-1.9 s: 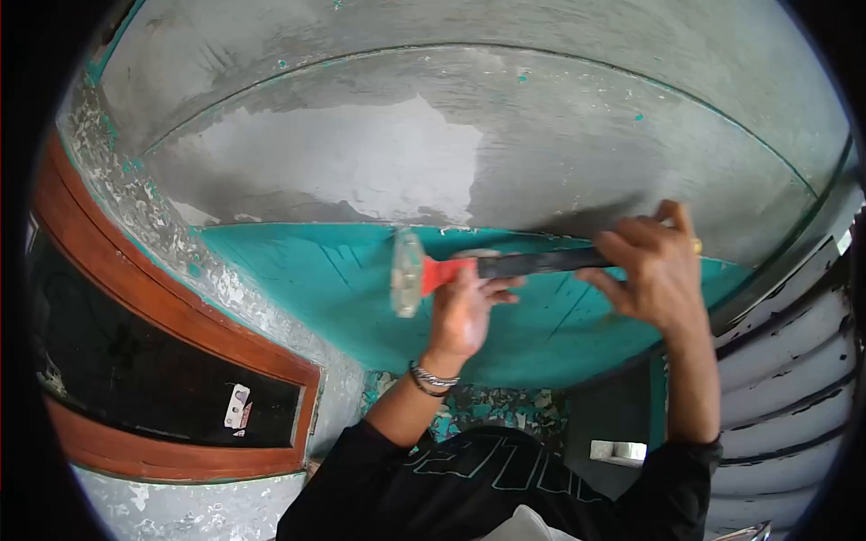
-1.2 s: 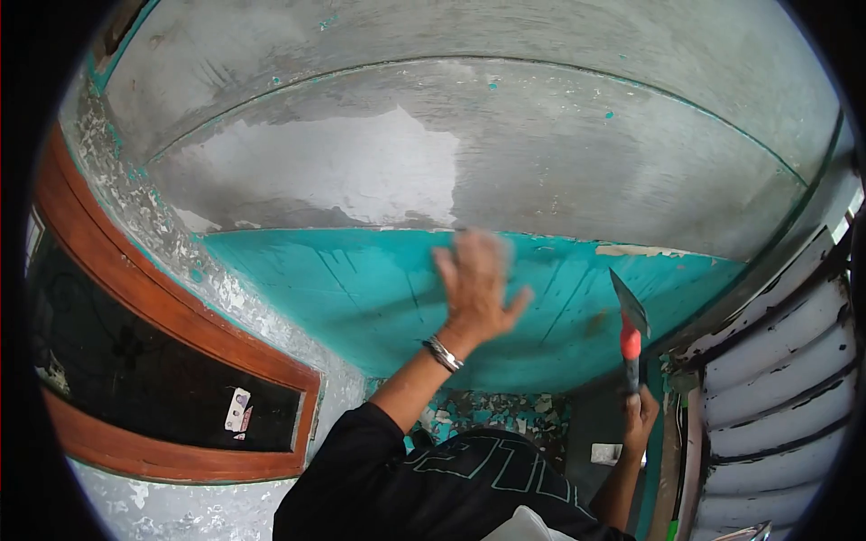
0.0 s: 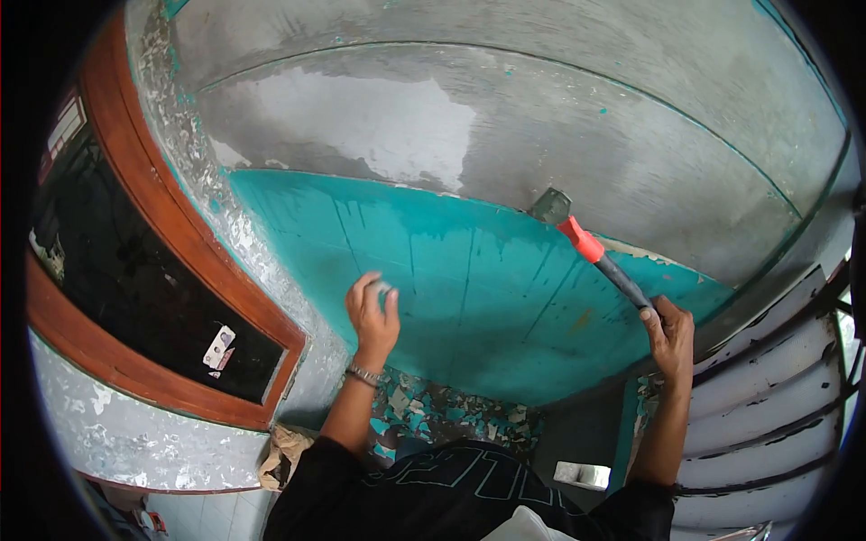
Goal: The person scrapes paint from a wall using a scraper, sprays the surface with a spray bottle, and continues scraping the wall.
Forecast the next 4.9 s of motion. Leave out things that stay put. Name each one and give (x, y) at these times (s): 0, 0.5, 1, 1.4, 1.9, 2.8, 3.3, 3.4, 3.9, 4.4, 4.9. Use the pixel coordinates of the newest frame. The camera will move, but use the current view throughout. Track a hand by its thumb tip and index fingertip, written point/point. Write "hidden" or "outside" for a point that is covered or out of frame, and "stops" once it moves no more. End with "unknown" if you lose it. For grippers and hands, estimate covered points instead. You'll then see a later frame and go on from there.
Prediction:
long paint scraper with red neck and black-and-yellow handle: (617, 277) (434, 301) (512, 391) (492, 371) (401, 271) (422, 307) (439, 306) (453, 309) (471, 317) (534, 334) (583, 341)
left hand: (393, 290)/(385, 286) (367, 392)/(360, 383) (449, 233)/(423, 180) (442, 302)/(447, 279) (399, 288)/(397, 260) (360, 364)/(356, 325) (378, 360)/(372, 320) (390, 361)/(386, 319) (414, 378)/(406, 335) (480, 393)/(477, 353) (527, 394)/(526, 358)
right hand: (641, 304)/(655, 318) (472, 318)/(498, 314) (496, 437)/(488, 428) (470, 413)/(465, 397) (404, 349)/(418, 315) (433, 278)/(455, 285) (455, 274)/(476, 283) (468, 276)/(489, 286) (484, 286)/(505, 294) (542, 303)/(560, 309) (589, 311)/(608, 322)

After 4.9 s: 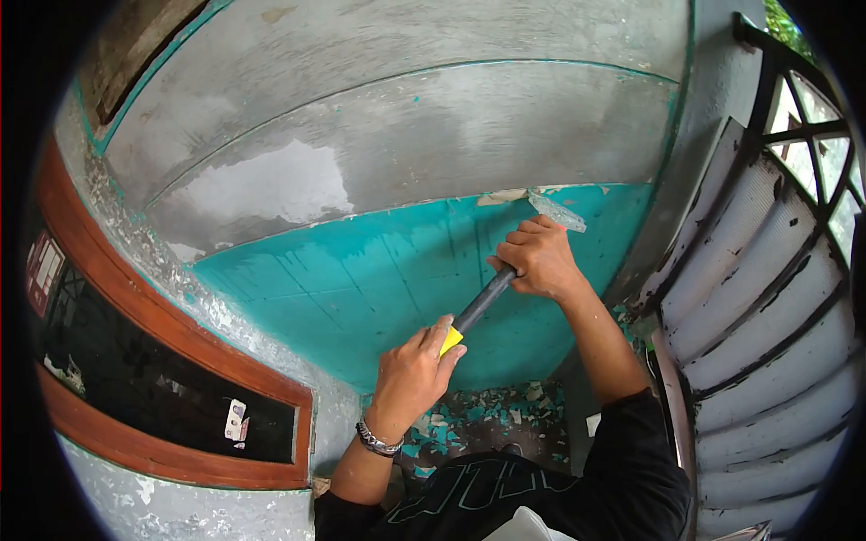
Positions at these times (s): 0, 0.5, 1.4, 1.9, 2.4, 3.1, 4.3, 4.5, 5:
long paint scraper with red neck and black-and-yellow handle: (495, 287) (567, 277) (617, 375) (610, 367) (617, 370) (618, 369) (529, 155) (510, 146) (450, 139)
left hand: (460, 348)/(447, 318) (510, 330)/(503, 301) (509, 308)/(506, 301) (478, 222)/(493, 191) (491, 211)/(496, 207) (475, 295)/(478, 257) (390, 495)/(374, 491) (390, 486)/(377, 479) (374, 472)/(364, 468)
right hand: (496, 260)/(516, 262) (575, 251)/(588, 253) (594, 363)/(594, 377) (583, 358)/(585, 371) (590, 366)/(596, 377) (590, 366)/(596, 376) (472, 160)/(481, 179) (458, 156)/(468, 175) (404, 162)/(413, 174)

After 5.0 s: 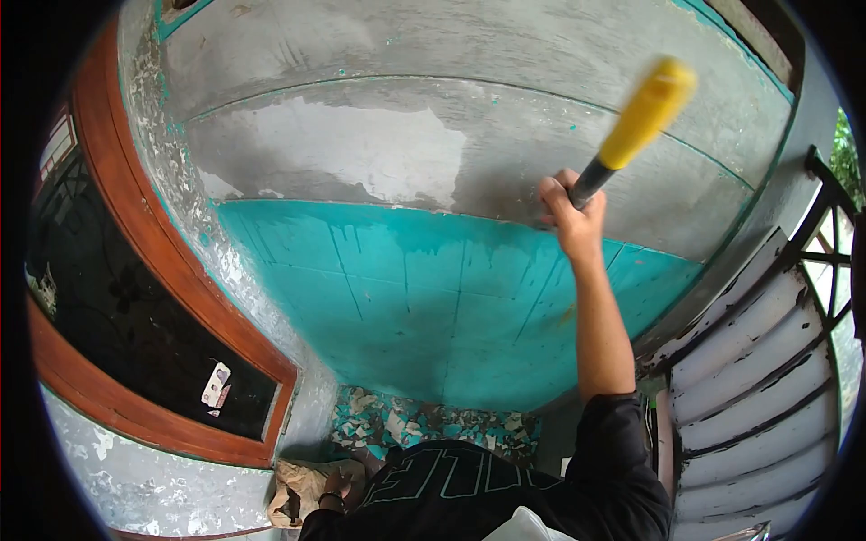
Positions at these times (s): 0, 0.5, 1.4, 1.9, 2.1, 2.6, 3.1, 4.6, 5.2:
long paint scraper with red neck and black-and-yellow handle: (593, 179) (601, 232) (567, 168) (553, 307) (669, 334) (737, 286) (734, 289) (560, 332) (571, 336)
left hand: (353, 471)/(340, 465) (372, 451)/(363, 444) (371, 463)/(363, 459) (367, 396)/(364, 388) (407, 293)/(402, 282) (456, 237)/(446, 229) (455, 241)/(442, 230) (514, 463)/(530, 407) (520, 455)/(544, 408)
right hand: (541, 181)/(542, 196) (552, 219)/(546, 238) (512, 166)/(508, 188) (521, 301)/(521, 313) (648, 313)/(638, 330) (713, 257)/(704, 264) (715, 259)/(707, 261) (551, 289)/(554, 280) (568, 292)/(571, 287)

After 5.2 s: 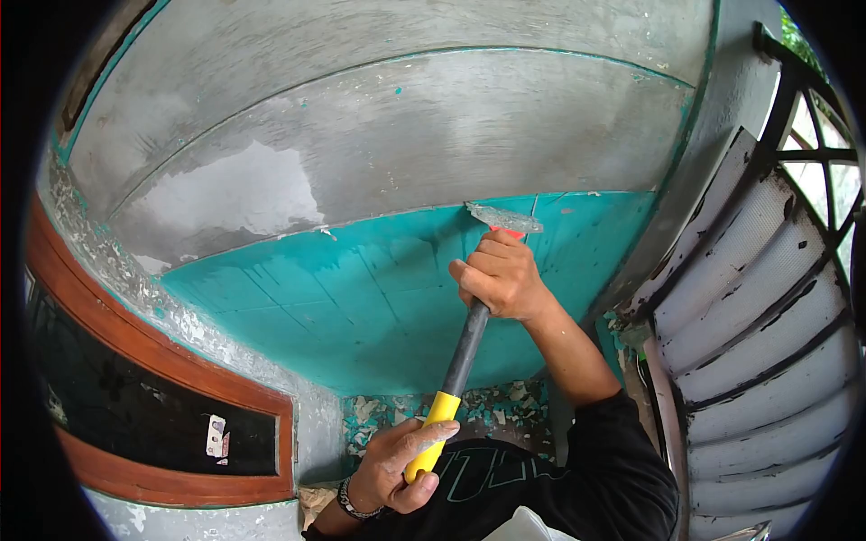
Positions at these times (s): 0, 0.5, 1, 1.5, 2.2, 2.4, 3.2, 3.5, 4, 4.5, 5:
long paint scraper with red neck and black-and-yellow handle: (471, 333) (516, 326) (570, 315) (616, 308) (559, 322) (537, 317) (544, 307) (569, 299) (600, 290) (599, 289) (593, 278)
left hand: (433, 474)/(449, 422) (473, 469)/(495, 413) (527, 456)/(548, 398) (577, 436)/(601, 380) (496, 420)/(489, 378) (476, 428)/(463, 389) (489, 411)/(480, 373) (511, 397)/(506, 360) (549, 374)/(548, 337) (545, 372)/(547, 333) (528, 342)/(535, 304)
right hand: (469, 277)/(464, 272) (505, 274)/(507, 265) (565, 264)/(560, 257) (605, 261)/(609, 252) (557, 275)/(569, 271) (532, 271)/(551, 271) (544, 268)/(559, 269) (569, 259)/(591, 263) (604, 253)/(621, 255) (606, 255)/(619, 256) (603, 247)/(615, 250)

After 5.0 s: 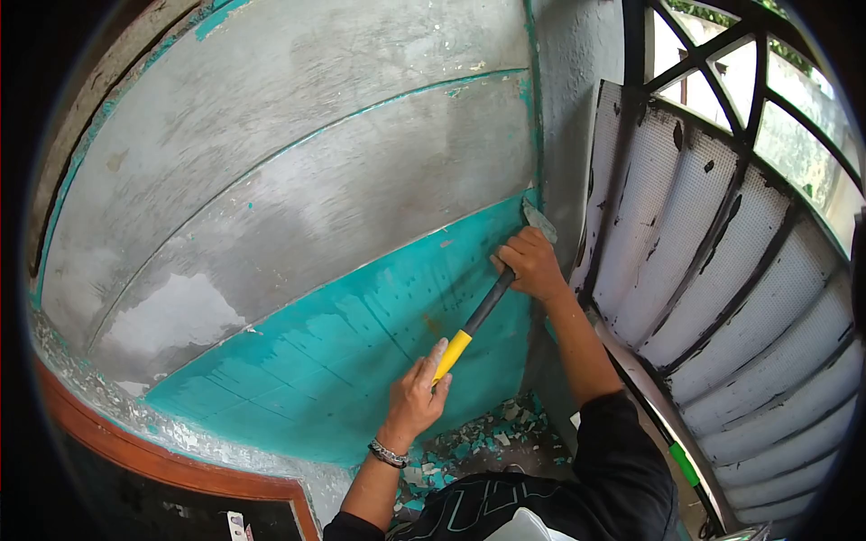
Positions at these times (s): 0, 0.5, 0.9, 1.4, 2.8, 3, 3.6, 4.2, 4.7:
long paint scraper with red neck and black-and-yellow handle: (492, 295) (494, 311) (622, 221) (631, 198) (583, 244) (550, 240) (432, 278) (444, 262) (453, 265)
left hand: (449, 374)/(442, 339) (466, 387)/(452, 365) (457, 400)/(429, 348) (292, 358)/(264, 337) (292, 368)/(273, 351) (291, 367)/(272, 349) (315, 380)/(293, 337) (365, 302)/(355, 290) (368, 313)/(355, 300)
right hand: (498, 261)/(507, 260) (492, 277)/(506, 279) (575, 208)/(575, 211) (589, 177)/(582, 185) (558, 209)/(548, 220) (503, 221)/(500, 232) (460, 261)/(449, 251) (479, 251)/(473, 241) (483, 252)/(482, 236)

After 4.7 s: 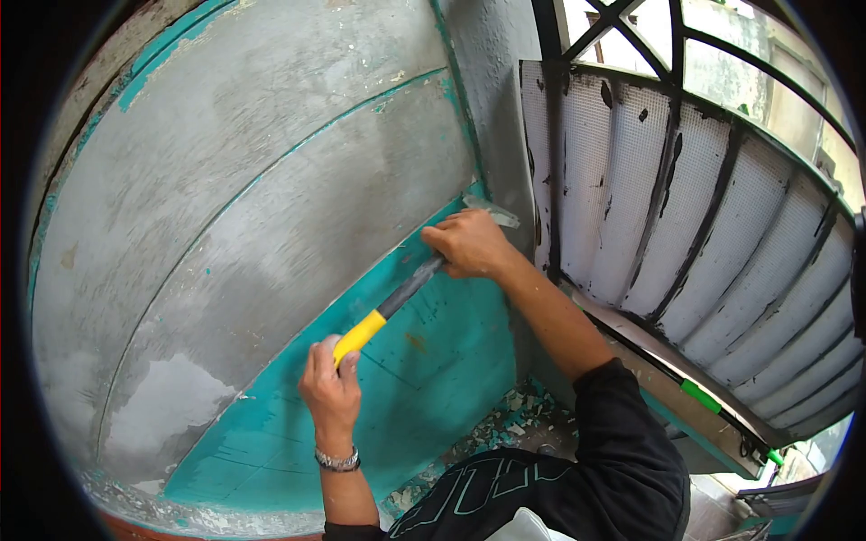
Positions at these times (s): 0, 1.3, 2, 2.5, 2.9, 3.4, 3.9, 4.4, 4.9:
long paint scraper with red neck and black-and-yellow handle: (419, 277) (455, 323) (485, 303) (485, 302) (477, 307) (476, 305) (460, 310) (492, 318) (599, 402)
left hand: (352, 348)/(335, 339) (452, 418)/(440, 415) (491, 385)/(481, 386) (487, 388)/(483, 383) (473, 394)/(467, 368) (469, 389)/(461, 361) (454, 382)/(435, 354) (442, 337)/(426, 311) (454, 200)/(455, 195)
right hand: (445, 257)/(439, 242) (462, 288)/(461, 256) (482, 271)/(476, 264) (480, 267)/(479, 258) (476, 260)/(478, 242) (479, 256)/(477, 243) (470, 260)/(464, 257) (496, 281)/(489, 265) (590, 393)/(592, 380)

